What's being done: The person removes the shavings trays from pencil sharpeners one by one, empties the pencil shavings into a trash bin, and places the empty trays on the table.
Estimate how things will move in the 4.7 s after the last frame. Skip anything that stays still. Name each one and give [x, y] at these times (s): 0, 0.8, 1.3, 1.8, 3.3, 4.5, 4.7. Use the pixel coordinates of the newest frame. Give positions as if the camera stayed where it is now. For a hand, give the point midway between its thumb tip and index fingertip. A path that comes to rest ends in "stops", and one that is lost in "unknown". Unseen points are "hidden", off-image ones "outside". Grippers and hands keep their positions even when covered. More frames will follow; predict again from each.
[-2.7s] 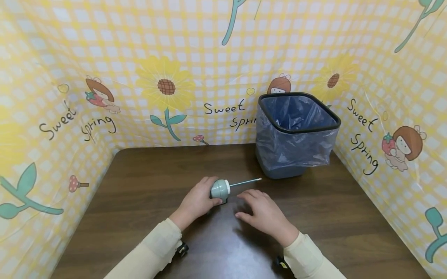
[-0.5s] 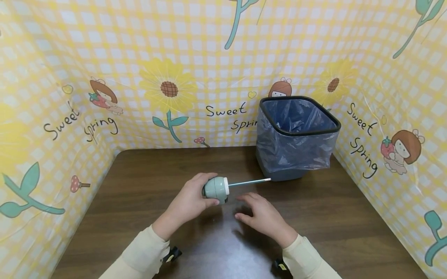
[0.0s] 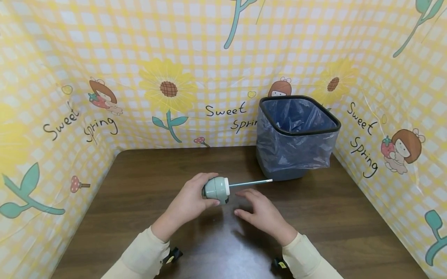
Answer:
mint green pencil sharpener with pencil inserted: [217, 188] [219, 190] [220, 191] [221, 192] [222, 193] stops
left hand: [212, 188] [215, 189] [216, 190] [217, 190] [217, 192] [220, 195] [220, 195]

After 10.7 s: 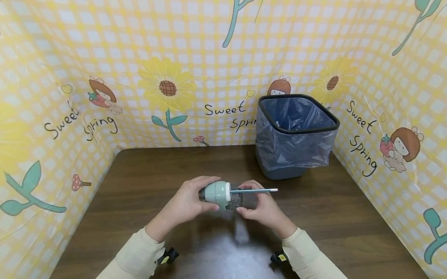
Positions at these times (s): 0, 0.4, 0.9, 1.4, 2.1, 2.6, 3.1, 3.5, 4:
mint green pencil sharpener with pencil inserted: [217, 193] [216, 192] [213, 191] [212, 188] stops
left hand: [214, 192] [213, 191] [210, 189] [209, 187] [209, 183] [208, 182] unknown

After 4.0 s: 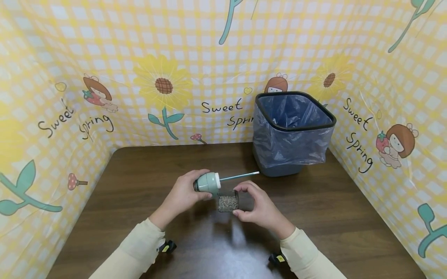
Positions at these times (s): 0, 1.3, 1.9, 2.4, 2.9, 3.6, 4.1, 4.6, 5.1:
mint green pencil sharpener with pencil inserted: [208, 184] [208, 189] [208, 191] stops
left hand: [204, 182] [204, 188] [205, 190] stops

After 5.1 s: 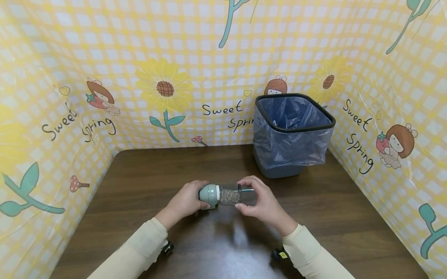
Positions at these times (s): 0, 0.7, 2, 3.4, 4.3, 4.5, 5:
clear plastic shavings tray: [230, 195] [231, 191] [236, 184] [237, 173] [242, 163] [243, 161] [245, 158]
right hand: [230, 194] [231, 191] [235, 184] [236, 173] [241, 163] [243, 161] [244, 157]

